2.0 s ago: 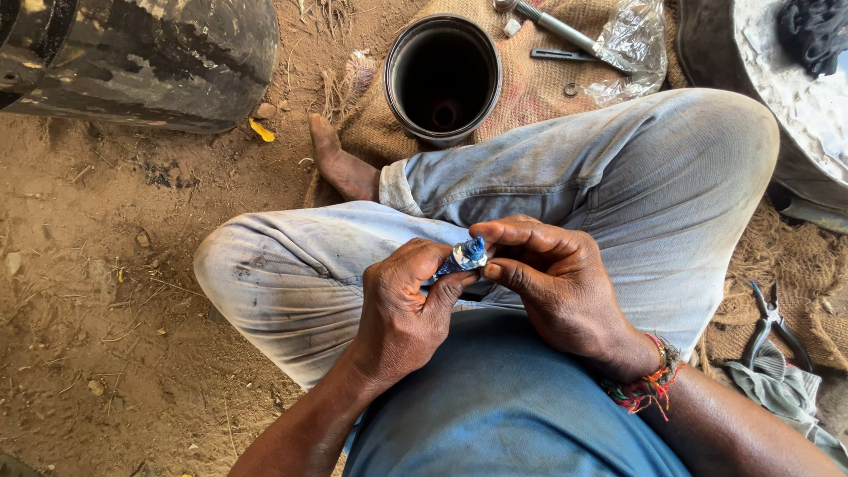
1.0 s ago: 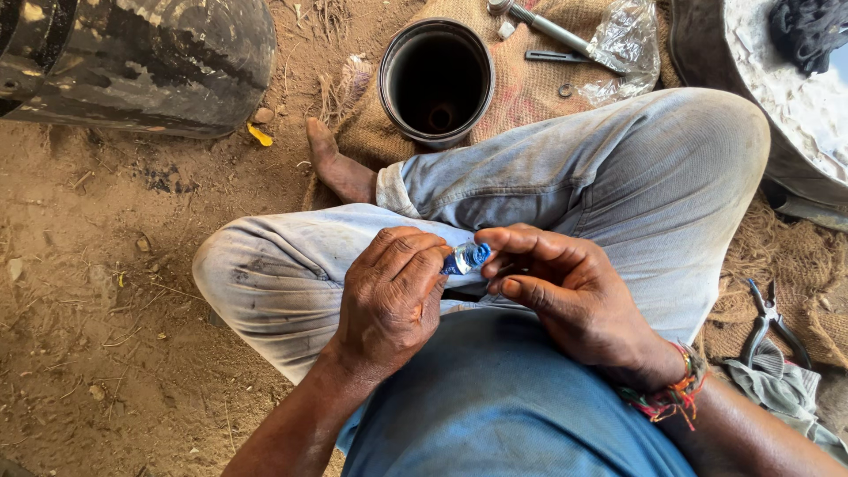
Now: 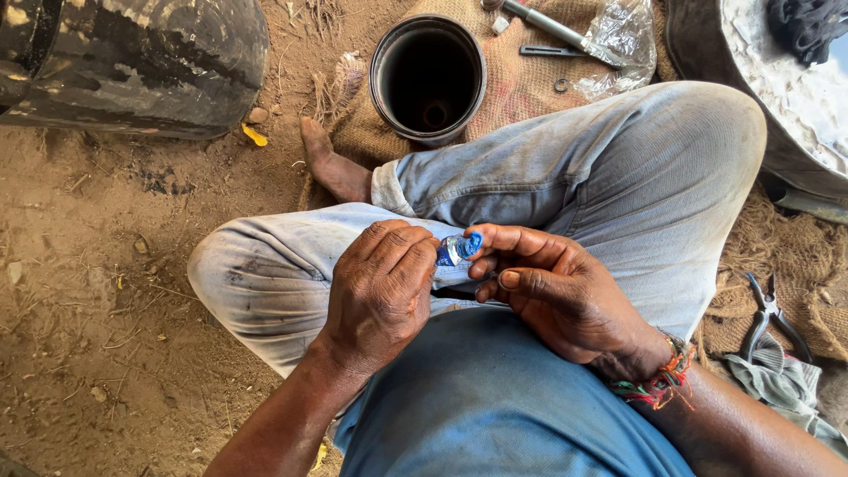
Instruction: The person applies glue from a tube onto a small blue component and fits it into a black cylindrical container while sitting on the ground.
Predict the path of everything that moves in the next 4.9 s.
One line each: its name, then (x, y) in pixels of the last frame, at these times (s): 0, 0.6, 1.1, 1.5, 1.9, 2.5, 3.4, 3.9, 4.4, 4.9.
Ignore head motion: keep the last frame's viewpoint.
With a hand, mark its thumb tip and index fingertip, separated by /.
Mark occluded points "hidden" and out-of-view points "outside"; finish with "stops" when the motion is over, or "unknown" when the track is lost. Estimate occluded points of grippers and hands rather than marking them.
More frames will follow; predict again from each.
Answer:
blue glue tube: (452, 250) (452, 248) (454, 249) (456, 250) (457, 249) (458, 248) (458, 250) (458, 246) (450, 239) (412, 207)
left hand: (432, 259)/(435, 246) (433, 260)/(434, 245) (437, 260)/(436, 252) (443, 266)/(437, 257) (443, 266)/(437, 260) (446, 264)/(439, 260) (451, 263)/(439, 268) (456, 261)/(437, 266) (442, 256)/(430, 253) (424, 221)/(420, 209)
right hand: (510, 275)/(481, 233) (508, 273)/(476, 232) (509, 267)/(475, 230) (507, 267)/(475, 230) (506, 269)/(476, 229) (507, 269)/(477, 230) (505, 270)/(478, 232) (503, 271)/(481, 226) (499, 269)/(482, 238) (577, 233)/(558, 188)

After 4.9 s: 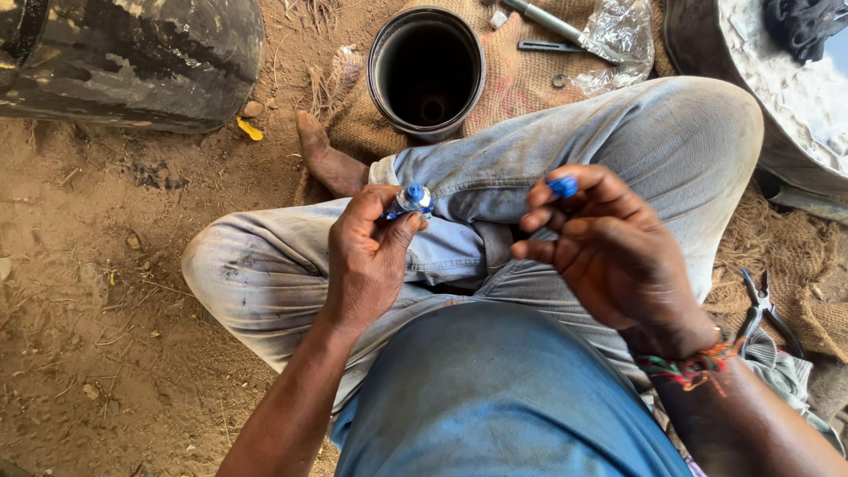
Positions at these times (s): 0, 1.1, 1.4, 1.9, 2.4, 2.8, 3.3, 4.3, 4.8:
blue glue tube: (409, 203) (452, 198) stops
black cylindrical container with wire clip: (427, 73) (427, 73) (427, 73) (427, 73) (410, 67) (412, 78) (415, 73) (414, 63) (429, 48)
left hand: (422, 216)/(419, 204) (427, 195)/(410, 167) (369, 92)/(348, 81) (374, 34)/(363, 33) (373, 15)/(371, 31) (377, 12)/(374, 17) outside/(392, 4) (445, 141)/(361, 11) (462, 85)/(380, 19)
right hand: (576, 227)/(558, 181) (631, 211)/(619, 171) (638, 207)/(627, 163) (584, 113)/(569, 67) (521, 67)/(523, 5) (458, 48)/outside (451, 40)/outside (486, 18)/outside (427, 44)/(401, 11)

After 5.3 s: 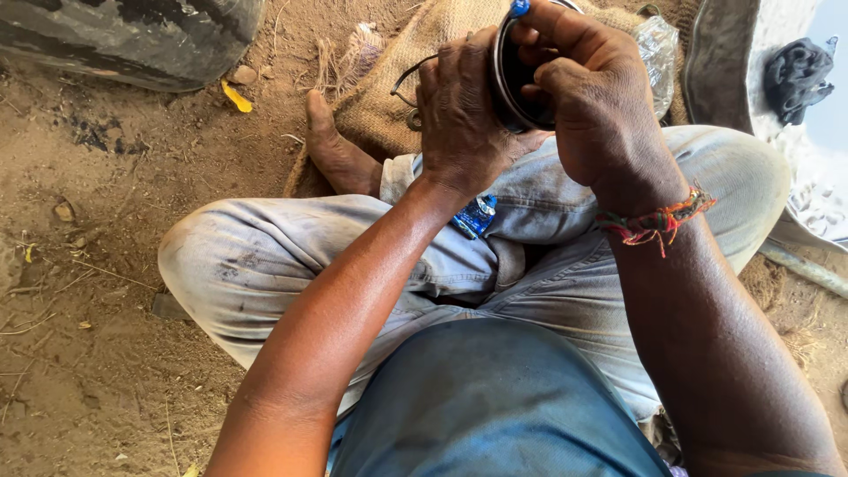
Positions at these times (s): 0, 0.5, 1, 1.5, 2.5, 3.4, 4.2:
left hand: (558, 123)/(493, 28) (561, 125)/(501, 24) (556, 121)/(509, 23) (550, 124)/(515, 25) (554, 129)/(511, 27) (551, 121)/(509, 23) (551, 126)/(511, 18)
right hand: (540, 74)/(510, 29) (547, 84)/(515, 15) (567, 85)/(523, 14) (567, 94)/(519, 37) (587, 75)/(533, 36) (592, 88)/(547, 57) (571, 102)/(523, 75)

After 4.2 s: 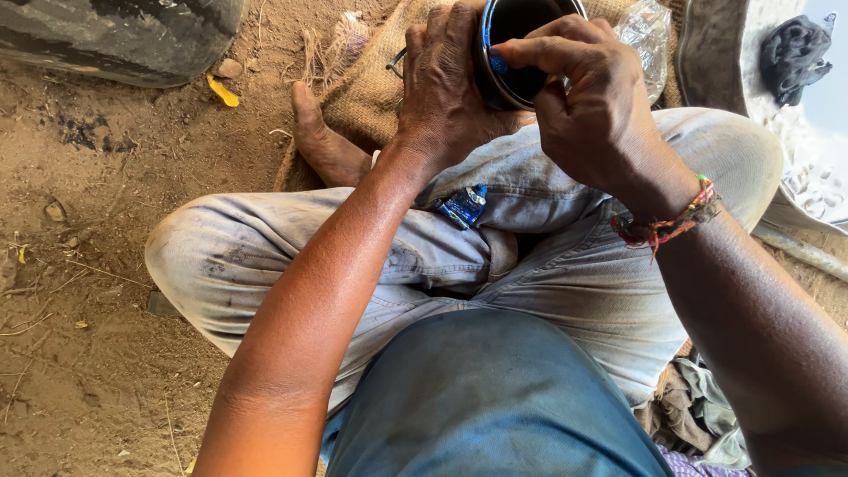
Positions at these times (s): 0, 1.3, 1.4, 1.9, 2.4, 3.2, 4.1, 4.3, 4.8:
black cylindrical container with wire clip: (523, 48) (514, 48) (515, 47) (509, 50) (510, 46) (492, 50) (483, 47) stops
left hand: (539, 113)/(495, 2) (522, 108)/outside (522, 109)/outside (516, 122)/(471, 4) (507, 109)/(465, 2) (495, 117)/(455, 3) (485, 120)/(448, 6) stops
right hand: (558, 86)/(509, 59) (556, 104)/(511, 90) (555, 100)/(505, 86) (539, 110)/(497, 87) (525, 129)/(498, 84) (585, 90)/(570, 17) (595, 84)/(564, 14) (597, 82)/(563, 18) (588, 94)/(540, 21)

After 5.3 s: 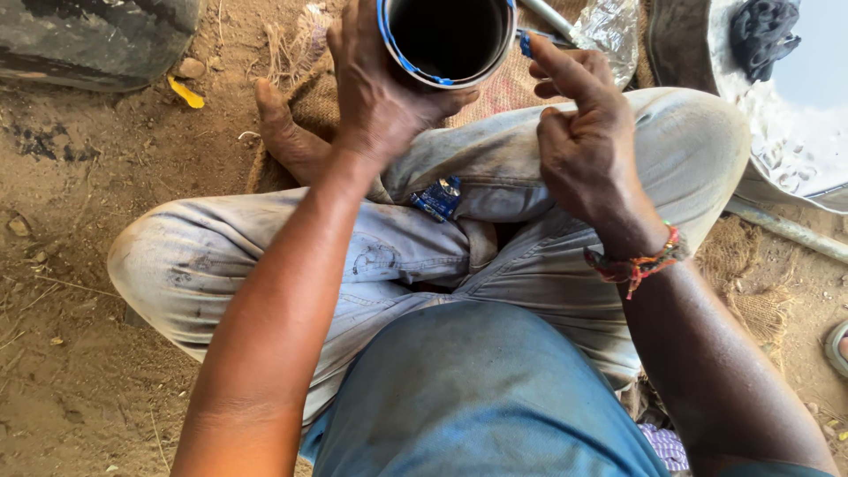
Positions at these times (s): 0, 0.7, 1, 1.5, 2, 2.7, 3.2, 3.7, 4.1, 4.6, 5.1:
black cylindrical container with wire clip: (447, 27) (457, 35) (457, 39) (459, 37) (463, 33) (462, 36) (462, 37) (474, 33) (459, 36) (450, 43) (449, 39)
left hand: (478, 96)/outside (463, 105)/outside (463, 107)/outside (466, 106)/outside (466, 106)/outside (502, 98)/outside (502, 101)/outside (493, 103)/outside (471, 101)/outside (450, 121)/outside (446, 119)/outside
right hand: (557, 112)/(527, 33) (565, 85)/(533, 15) (566, 84)/(528, 8) (564, 87)/(526, 18) (584, 80)/(572, 11) (486, 8)/outside (469, 17)/outside (537, 6)/(536, 20) (591, 45)/outside (580, 71)/(510, 23) (570, 103)/(501, 35)

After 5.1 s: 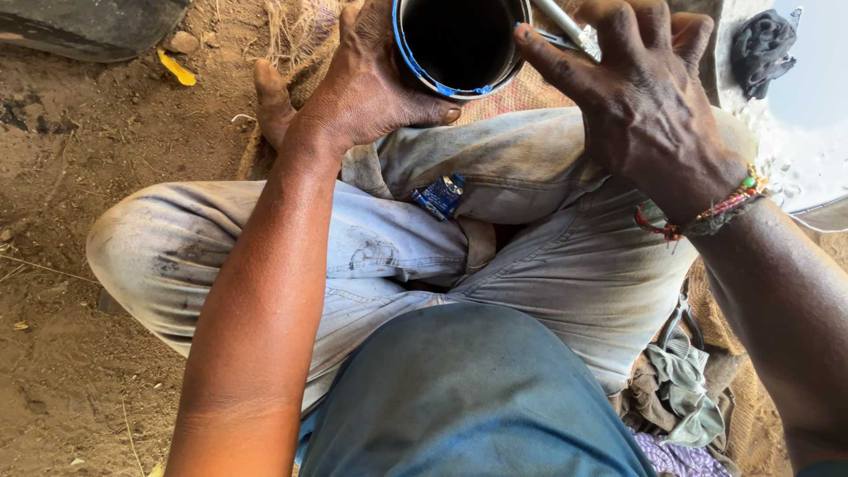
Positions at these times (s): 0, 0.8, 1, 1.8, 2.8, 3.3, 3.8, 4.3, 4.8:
black cylindrical container with wire clip: (460, 36) (463, 43) (461, 44) (468, 40) (509, 63) (511, 63) (509, 60) (491, 54) (486, 59)
left hand: (452, 118)/outside (454, 124)/outside (453, 125)/outside (459, 122)/outside (534, 105)/(454, 16) (530, 107)/(454, 18) (524, 111)/(457, 18) (511, 114)/(440, 27) (512, 116)/(450, 22)
right hand: (582, 111)/(520, 37) (607, 91)/(594, 16) (612, 92)/(595, 31) (572, 108)/(546, 50) (612, 91)/(582, 51) (598, 98)/(579, 60) (614, 77)/(583, 46) (621, 91)/(571, 8) (529, 37)/outside

